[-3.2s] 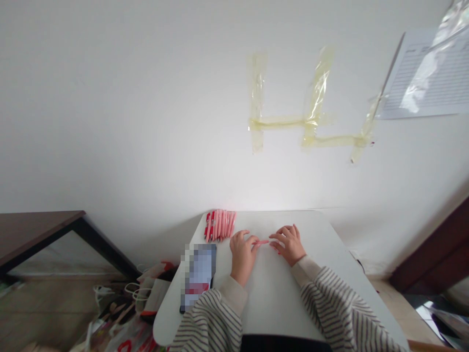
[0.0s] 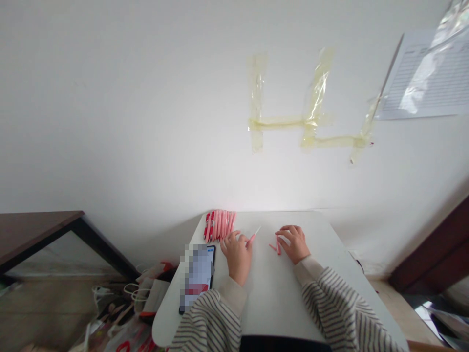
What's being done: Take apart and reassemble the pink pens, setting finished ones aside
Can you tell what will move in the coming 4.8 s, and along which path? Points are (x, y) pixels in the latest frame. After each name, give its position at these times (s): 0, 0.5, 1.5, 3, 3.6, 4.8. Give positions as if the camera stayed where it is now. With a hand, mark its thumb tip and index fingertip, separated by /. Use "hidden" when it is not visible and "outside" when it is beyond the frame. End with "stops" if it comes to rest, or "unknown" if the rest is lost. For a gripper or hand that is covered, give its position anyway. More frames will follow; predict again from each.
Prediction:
left hand: (249, 241)/(249, 242) (250, 241)/(247, 244) (259, 247)/(261, 242) (258, 243)/(261, 243) stops
right hand: (279, 238)/(275, 234) (275, 245)/(275, 245) (273, 244)/(271, 244) (271, 247)/(270, 244) (276, 247)/(273, 246) (279, 248)/(274, 241)

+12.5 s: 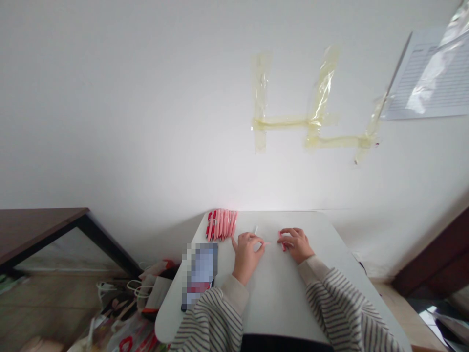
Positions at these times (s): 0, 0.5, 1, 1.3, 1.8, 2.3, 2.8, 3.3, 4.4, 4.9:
white pen ink refill: (255, 230) (256, 230) (256, 230) (256, 230) (255, 230) (255, 231) (255, 231) (259, 232) (262, 231) (265, 231)
pink pen barrel with red clip: (282, 242) (280, 241) (275, 241) (274, 242) (273, 243) (277, 238) (282, 233) stops
left hand: (263, 246)/(264, 245) (262, 244)/(263, 242) (263, 243)/(264, 242) (265, 244)/(266, 243) (266, 246)/(267, 244) (263, 246)/(264, 240) (254, 245)/(254, 239) (253, 240)/(252, 243) (252, 239)/(253, 237) (251, 238)/(253, 234)
right hand: (287, 243)/(277, 243) (282, 240)/(276, 239) (278, 243)/(272, 240) (277, 243)/(272, 241) (276, 244)/(271, 241) (277, 240)/(274, 236) (283, 234)/(281, 233) stops

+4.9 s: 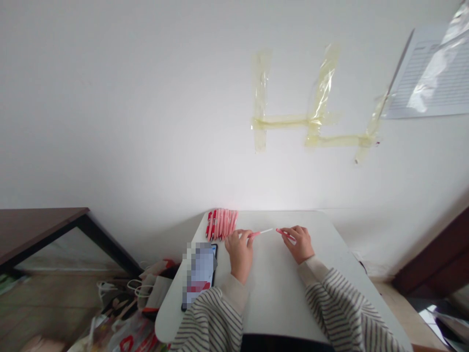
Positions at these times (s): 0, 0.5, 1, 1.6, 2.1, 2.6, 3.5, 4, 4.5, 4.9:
pink pen front grip section: (254, 234) (255, 236) (257, 236) (260, 239) stops
pink pen barrel with red clip: (283, 233) (281, 234) (279, 235) (273, 239) stops
left hand: (251, 238)/(253, 234) (252, 239)/(254, 234) (254, 240)/(256, 235) (260, 242)/(262, 239) stops
right hand: (284, 235)/(281, 230) (282, 237)/(278, 233) (281, 239)/(276, 235) (280, 241)/(274, 237) (280, 241)/(273, 237) (278, 241)/(273, 239) (275, 246)/(272, 237) (277, 242)/(274, 241) (278, 240)/(277, 239) (277, 240)/(276, 236)

